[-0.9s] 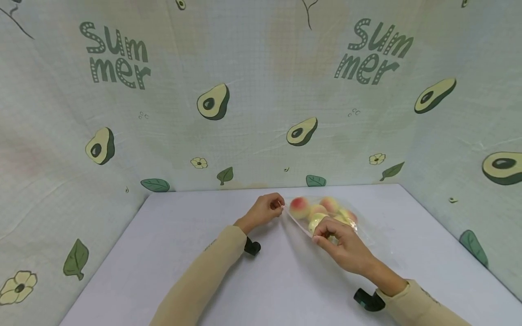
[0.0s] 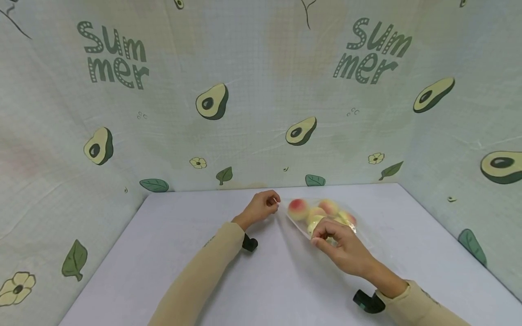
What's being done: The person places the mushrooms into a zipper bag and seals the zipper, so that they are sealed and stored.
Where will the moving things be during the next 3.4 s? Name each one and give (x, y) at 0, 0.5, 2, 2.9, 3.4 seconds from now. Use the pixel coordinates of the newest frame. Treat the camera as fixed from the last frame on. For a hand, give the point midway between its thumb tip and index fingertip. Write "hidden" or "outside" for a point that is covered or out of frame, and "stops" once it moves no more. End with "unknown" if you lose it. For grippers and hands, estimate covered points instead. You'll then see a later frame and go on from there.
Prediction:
clear zipper bag of peaches: (323, 222) (322, 222) (320, 224) (319, 229) (317, 231)
left hand: (279, 206) (277, 205) (275, 207) (269, 217) (260, 224)
right hand: (317, 246) (317, 244) (315, 244) (307, 258) (306, 264)

